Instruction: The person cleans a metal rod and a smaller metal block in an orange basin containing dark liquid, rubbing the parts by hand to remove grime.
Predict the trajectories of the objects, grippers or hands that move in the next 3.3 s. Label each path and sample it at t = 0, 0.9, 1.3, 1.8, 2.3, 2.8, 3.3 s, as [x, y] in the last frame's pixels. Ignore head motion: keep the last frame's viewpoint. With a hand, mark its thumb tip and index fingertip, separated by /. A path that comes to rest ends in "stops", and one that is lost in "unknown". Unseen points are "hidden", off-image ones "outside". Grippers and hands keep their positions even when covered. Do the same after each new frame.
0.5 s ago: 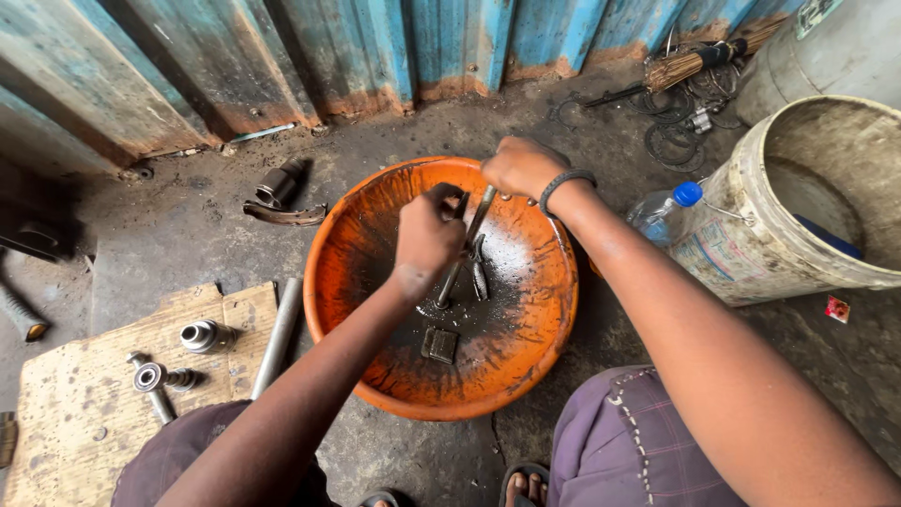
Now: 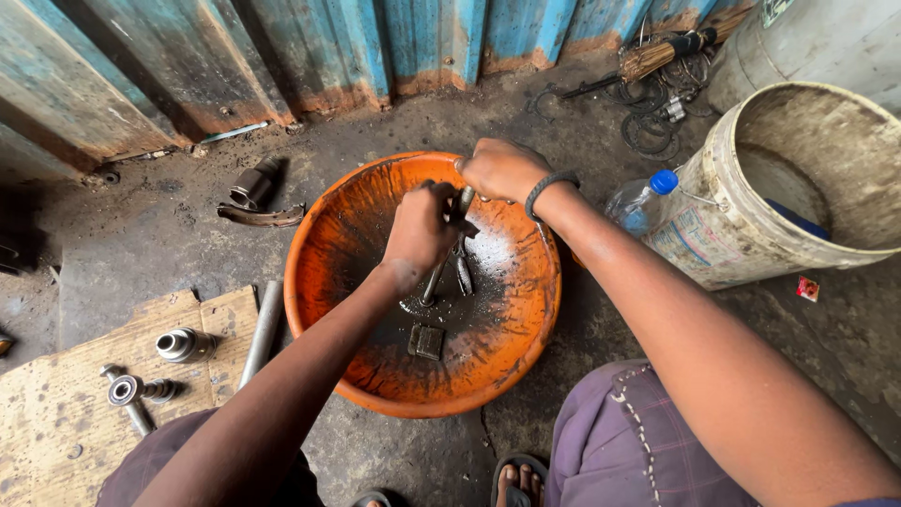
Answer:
metal rod: [450, 239] [471, 226] [446, 233] [452, 233] [452, 229] [456, 239] [466, 226]
small dark scrubbing pad: [453, 211] [455, 234] [440, 208] [450, 199] [445, 238] [446, 269] [459, 239]
left hand: [465, 225]/[454, 206] [470, 248]/[458, 243] [458, 222]/[448, 216] [452, 215]/[453, 206] [460, 251]/[442, 246] [461, 282]/[454, 278] [469, 242]/[468, 237]
right hand: [476, 170]/[494, 182] [484, 158]/[516, 178] [448, 169]/[473, 182] [471, 174]/[460, 150] [457, 172]/[456, 157] [474, 200]/[458, 189] [471, 183]/[466, 172]

